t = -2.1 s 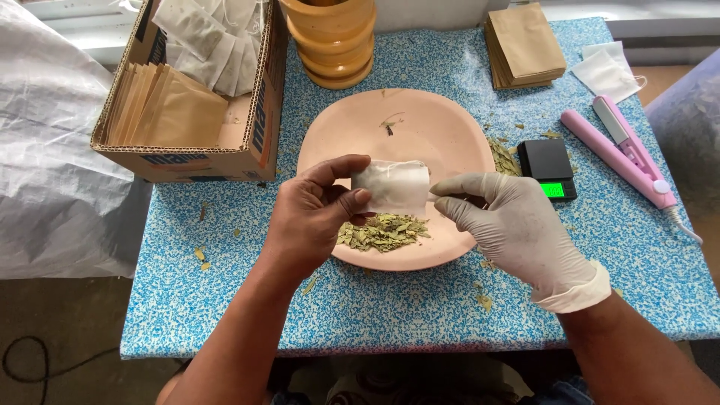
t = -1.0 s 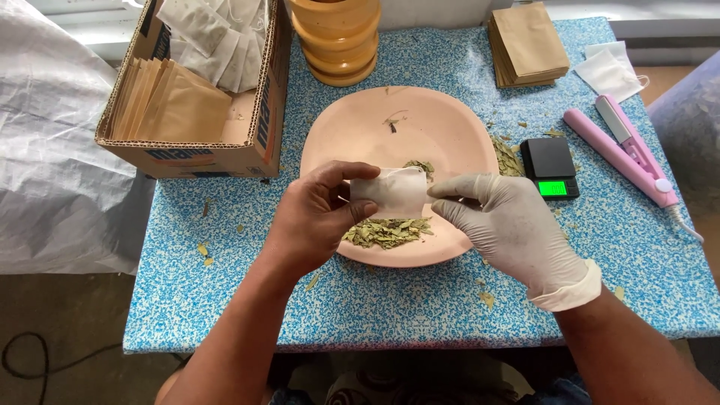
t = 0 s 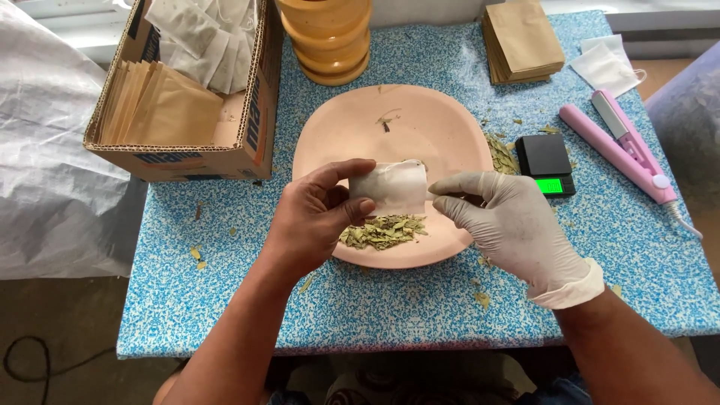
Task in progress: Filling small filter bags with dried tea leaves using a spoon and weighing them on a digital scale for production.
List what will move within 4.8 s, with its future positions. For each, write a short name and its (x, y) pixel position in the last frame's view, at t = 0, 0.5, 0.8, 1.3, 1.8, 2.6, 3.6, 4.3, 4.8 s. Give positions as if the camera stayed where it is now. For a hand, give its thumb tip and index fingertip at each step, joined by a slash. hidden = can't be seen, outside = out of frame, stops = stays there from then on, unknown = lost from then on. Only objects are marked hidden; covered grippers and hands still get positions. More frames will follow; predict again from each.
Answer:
white filter bag: (388, 188) (388, 191) (391, 194) (387, 189) (388, 201) (382, 201) (380, 206) (379, 204) (374, 203)
left hand: (374, 207)/(372, 168) (373, 210)/(373, 171) (377, 211)/(379, 172) (374, 209)/(373, 168) (385, 233)/(386, 171) (367, 227)/(375, 165) (368, 231)/(382, 169) (372, 235)/(383, 166) (365, 234)/(374, 160)
right hand: (436, 206)/(431, 192) (431, 209)/(426, 196) (427, 209)/(420, 197) (432, 208)/(427, 193) (421, 216)/(418, 203) stops

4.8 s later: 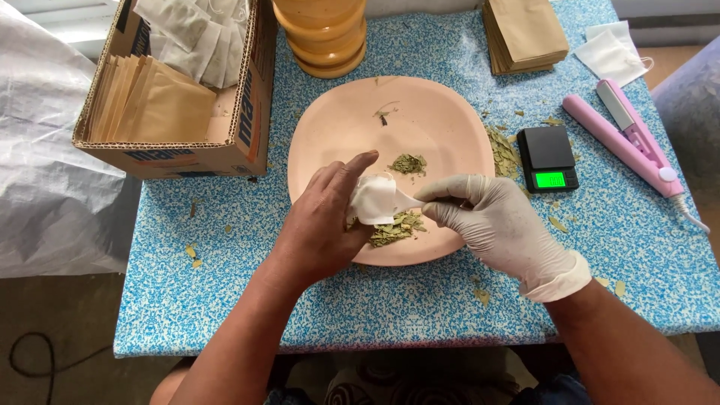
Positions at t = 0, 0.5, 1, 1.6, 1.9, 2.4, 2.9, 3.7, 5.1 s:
white filter bag: (372, 199) (358, 187) (341, 174) (381, 198) (389, 200) (393, 201) (399, 199) (395, 210) (406, 226)
white plastic spoon: (415, 204) (428, 192) (430, 198) (421, 208) (420, 208) hidden hidden hidden hidden
left hand: (364, 230)/(372, 155) (348, 215)/(356, 147) (343, 200)/(345, 145) (362, 216)/(377, 164) (368, 218)/(383, 166) (383, 214)/(387, 168) (417, 241)/(406, 162) (394, 205)/(393, 210) (410, 237)/(406, 194)
right hand: (422, 212)/(414, 200) (439, 205)/(432, 187) (438, 207)/(436, 196) (424, 215)/(428, 201) (425, 205)/(415, 191) (424, 212)/(416, 192) (429, 200)/(430, 177) (415, 212)/(421, 202) (430, 236)/(405, 224)

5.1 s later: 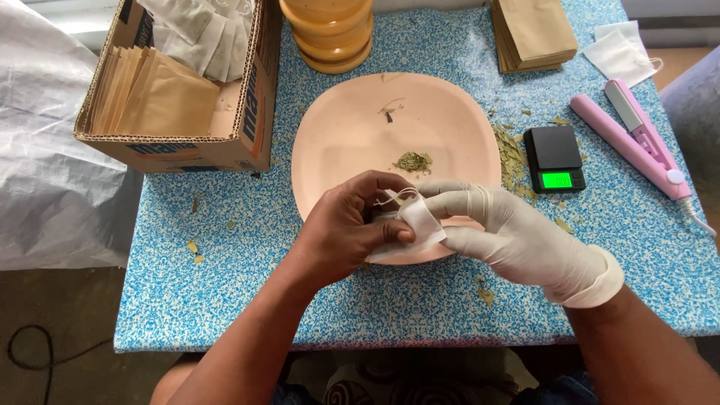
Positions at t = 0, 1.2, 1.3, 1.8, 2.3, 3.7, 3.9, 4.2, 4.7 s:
white filter bag: (412, 225) (406, 213) (406, 211) (408, 210) (407, 212) (410, 197) stops
left hand: (415, 237)/(411, 193) (397, 217)/(401, 181) (393, 210)/(398, 177) (401, 220)/(400, 176) (401, 222)/(401, 175) (407, 227)/(405, 178) (404, 225)/(406, 178) (404, 222)/(402, 169) (404, 227)/(403, 170)
right hand: (436, 236)/(411, 224) (429, 226)/(412, 216) (429, 230)/(419, 215) (424, 235)/(410, 216) (416, 236)/(413, 223) (406, 225)/(402, 212) (406, 227)/(406, 216) (402, 229)/(401, 215) (406, 226)/(406, 213)

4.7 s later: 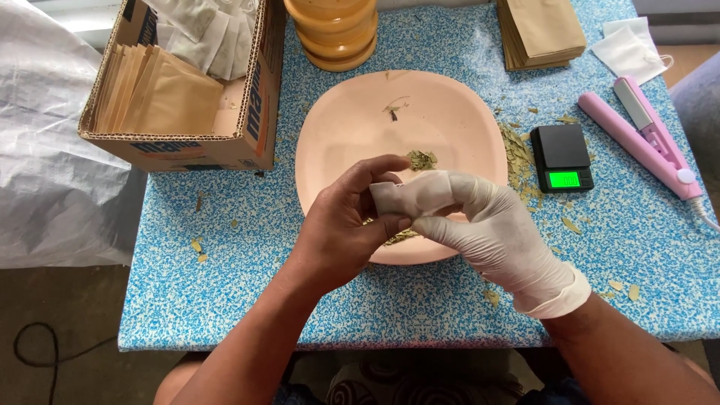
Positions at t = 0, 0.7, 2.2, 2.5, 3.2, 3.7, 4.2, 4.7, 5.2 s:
white filter bag: (412, 196) (411, 194) (416, 195) (416, 197) (419, 200) (418, 199) (413, 198) (404, 195) (387, 186)
left hand: (408, 225)/(408, 168) (397, 218)/(406, 169) (405, 224)/(414, 174) (408, 223)/(417, 175) (409, 227)/(419, 177) (412, 227)/(419, 179) (403, 222)/(411, 179) (390, 218)/(400, 174) (379, 210)/(383, 167)
right hand: (411, 224)/(411, 211) (408, 224)/(396, 194) (407, 227)/(398, 203) (405, 227)/(392, 201) (407, 228)/(389, 203) (411, 226)/(393, 206) (419, 223)/(403, 202) (438, 212)/(433, 194) (449, 199)/(450, 188)

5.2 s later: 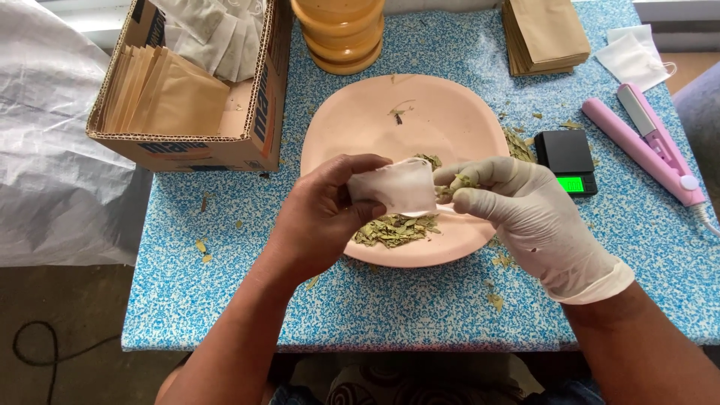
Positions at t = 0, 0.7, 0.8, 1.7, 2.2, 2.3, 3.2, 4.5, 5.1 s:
white filter bag: (393, 188) (375, 162) (377, 165) (408, 187) (413, 195) (412, 187) (411, 187) (417, 191) (416, 190)
left hand: (384, 211)/(388, 168) (356, 166)/(358, 160) (364, 168)/(370, 164) (401, 191)/(396, 187) (407, 196)/(401, 188) (399, 191)/(402, 179) (407, 193)/(402, 182) (404, 191)/(400, 177) (397, 186)/(388, 202)
right hand: (454, 201)/(455, 191) (406, 222)/(397, 197) (413, 208)/(411, 178) (426, 196)/(427, 170) (434, 194)/(433, 162) (429, 193)/(435, 161) (429, 202)/(432, 160) (430, 195)/(429, 166) (433, 194)/(434, 167)

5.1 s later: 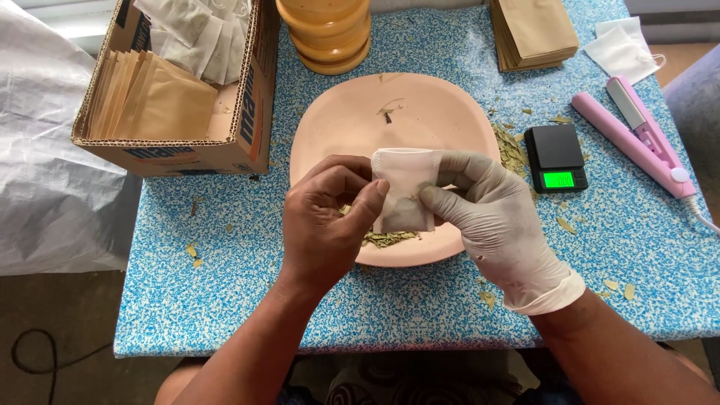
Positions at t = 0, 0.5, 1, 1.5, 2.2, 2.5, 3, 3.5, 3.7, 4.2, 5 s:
white filter bag: (404, 190) (403, 190) (395, 177) (391, 178) (388, 176) (387, 177) (386, 176) (384, 174) (382, 173) (383, 174) (406, 182)
left hand: (383, 186)/(375, 202) (390, 188)/(373, 153) (383, 183)/(366, 152) (388, 190)/(366, 153) (386, 187)/(367, 153) (386, 188)/(366, 153) (385, 186)/(365, 151) (383, 185)/(363, 149) (381, 182)/(358, 148) (382, 184)/(360, 148) (407, 194)/(388, 161)
right hand: (421, 194)/(422, 166) (421, 192)/(419, 164) (416, 200)/(420, 166) (424, 199)/(419, 163) (580, 145)/(552, 121) (575, 142)/(545, 123) (569, 141)/(545, 120) (614, 147)/(582, 130) (608, 161)/(577, 140) (595, 160)/(572, 134) (433, 204)/(434, 155)

